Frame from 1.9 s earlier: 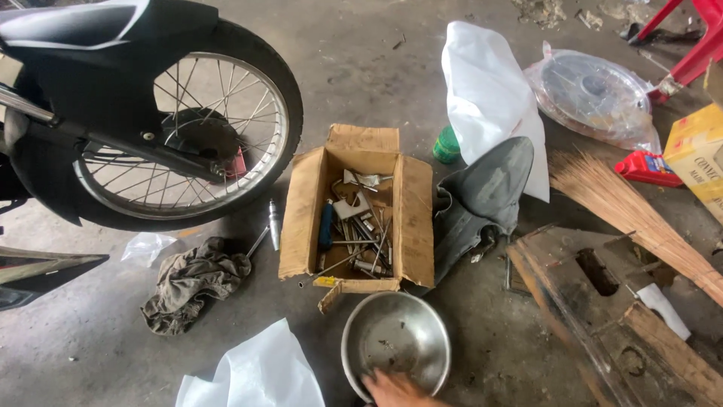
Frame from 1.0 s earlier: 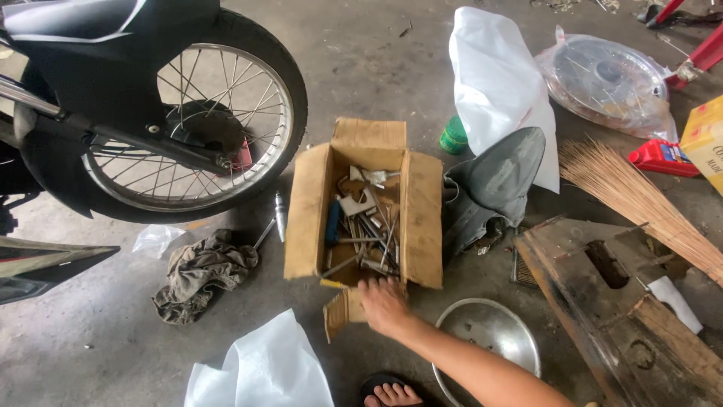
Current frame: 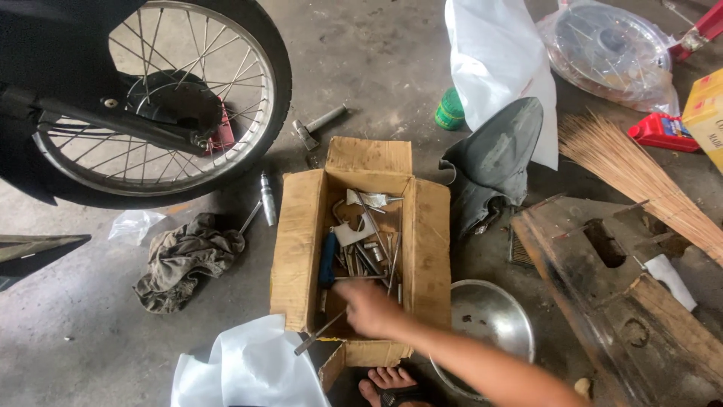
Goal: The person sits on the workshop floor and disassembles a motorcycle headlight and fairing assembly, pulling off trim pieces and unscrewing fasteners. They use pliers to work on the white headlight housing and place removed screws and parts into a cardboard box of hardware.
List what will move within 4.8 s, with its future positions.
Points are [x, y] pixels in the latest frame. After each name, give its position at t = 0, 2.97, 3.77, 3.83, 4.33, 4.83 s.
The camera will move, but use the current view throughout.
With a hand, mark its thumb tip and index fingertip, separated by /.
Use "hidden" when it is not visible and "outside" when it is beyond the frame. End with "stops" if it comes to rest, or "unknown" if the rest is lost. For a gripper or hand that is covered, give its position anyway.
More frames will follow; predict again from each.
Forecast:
left hand: outside/[371, 389] outside outside outside outside outside
right hand: [352, 300]/[344, 285] [317, 377]/[312, 365] outside outside outside outside

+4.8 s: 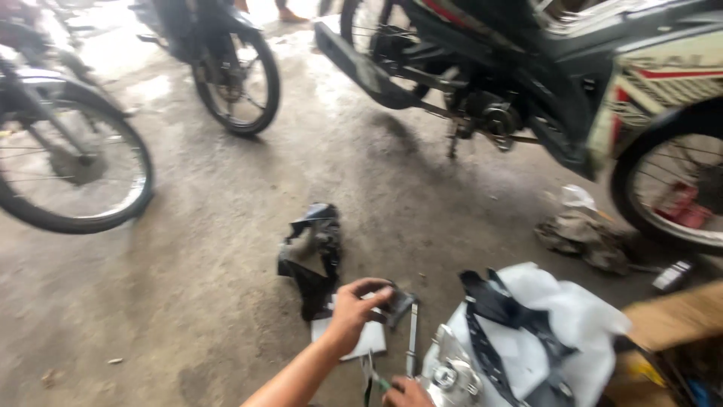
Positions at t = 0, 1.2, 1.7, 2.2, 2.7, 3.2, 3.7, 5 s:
green-handled pliers: [376, 379] hidden hidden outside outside outside outside outside
small metal clip: hidden hidden hidden hidden [474, 371] [473, 378] [482, 385] hidden

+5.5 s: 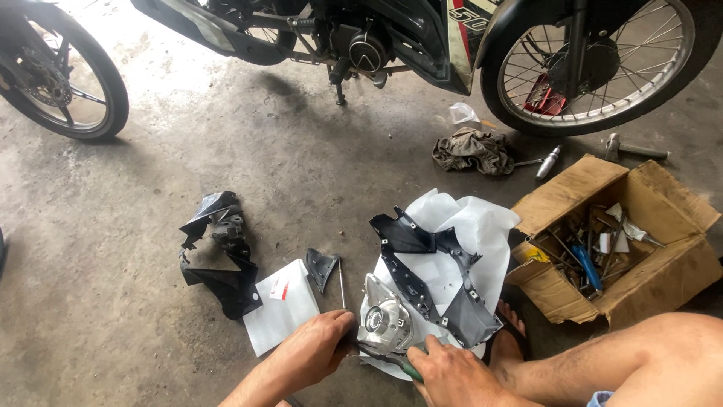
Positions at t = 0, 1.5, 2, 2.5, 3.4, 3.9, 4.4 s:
left hand: [357, 350]/[346, 337] [348, 341]/[354, 328] [354, 342]/[356, 326] [352, 337]/[357, 323] [346, 333]/[359, 325] [347, 319]/[360, 323] [351, 322]/[362, 323]
right hand: [423, 392]/[418, 355] [403, 379]/[403, 377] [404, 378]/[411, 371] [401, 376]/[409, 370] [401, 375]/[402, 368] [401, 369]/[407, 360] [400, 369]/[407, 356]

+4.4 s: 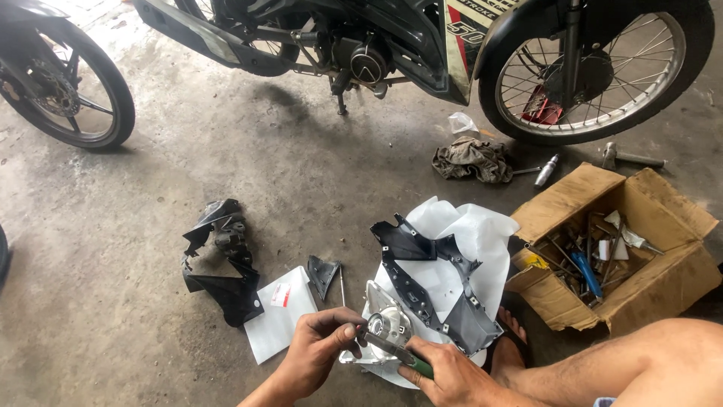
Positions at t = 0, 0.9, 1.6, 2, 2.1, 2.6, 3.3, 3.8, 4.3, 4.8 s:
green-handled pliers: [404, 356] [405, 354] [404, 350] [417, 346] [428, 327] [414, 291] [438, 264] [447, 263] [423, 302] [402, 336]
left hand: [352, 327]/[363, 328] [352, 320]/[357, 331] [354, 329]/[360, 328] [357, 329]/[357, 325] [357, 336]/[357, 333] [427, 395]/[426, 392] [424, 373]/[421, 352] [422, 373]/[422, 370] [383, 350]/[383, 331] [367, 341]/[366, 322]
right hand: [401, 375]/[408, 362] [402, 368]/[403, 354] [400, 369]/[407, 361] [405, 360]/[407, 352] [408, 340]/[419, 326] [405, 301]/[403, 317] [426, 279]/[420, 294] [433, 278]/[434, 293] [417, 321]/[416, 324] [405, 356]/[403, 336]

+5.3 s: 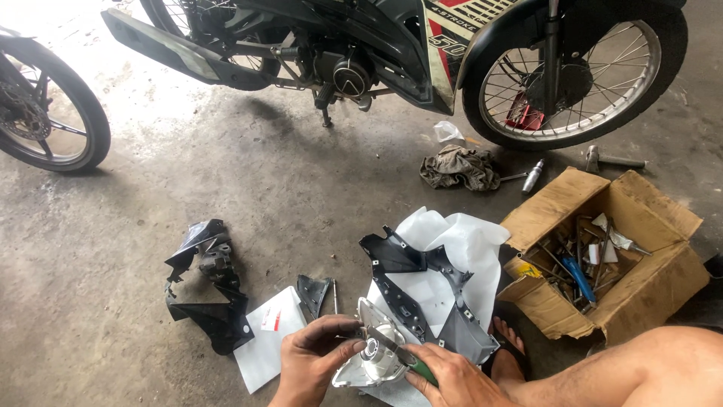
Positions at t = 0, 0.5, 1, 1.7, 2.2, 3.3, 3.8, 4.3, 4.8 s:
green-handled pliers: [404, 356] [406, 356] [406, 357] [415, 348] [408, 357] [402, 367] [403, 366] [416, 349] outside
small metal clip: [366, 331] [365, 332] [361, 333] [365, 341] [367, 348] [360, 352] [361, 347] hidden hidden
left hand: [359, 346]/[356, 326] [360, 345]/[356, 325] [360, 345]/[356, 316] [343, 337]/[348, 335] [362, 356]/[364, 356] [364, 365]/[359, 367] [362, 357]/[363, 360] [336, 336]/[345, 326] [341, 338]/[352, 330]
right hand: [410, 378]/[406, 345] [411, 377]/[404, 338] [411, 374]/[406, 340] [426, 369]/[419, 346] [410, 377]/[404, 335] [409, 391]/[397, 354] [405, 381]/[400, 357] [408, 363]/[407, 344] outside

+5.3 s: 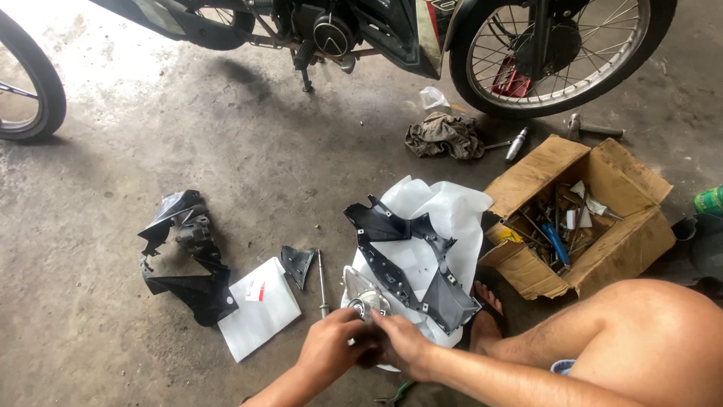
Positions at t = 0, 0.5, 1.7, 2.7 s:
white and chrome headlight housing: [364, 308] [364, 314] [346, 320] [332, 314]
left hand: [370, 341]/[368, 329] [368, 320]/[350, 287] [327, 302]/[344, 289] [316, 288]/[324, 270]
right hand: [371, 316]/[359, 333] [392, 289]/[379, 288] [375, 315]/[369, 296] [395, 269]/[385, 259]

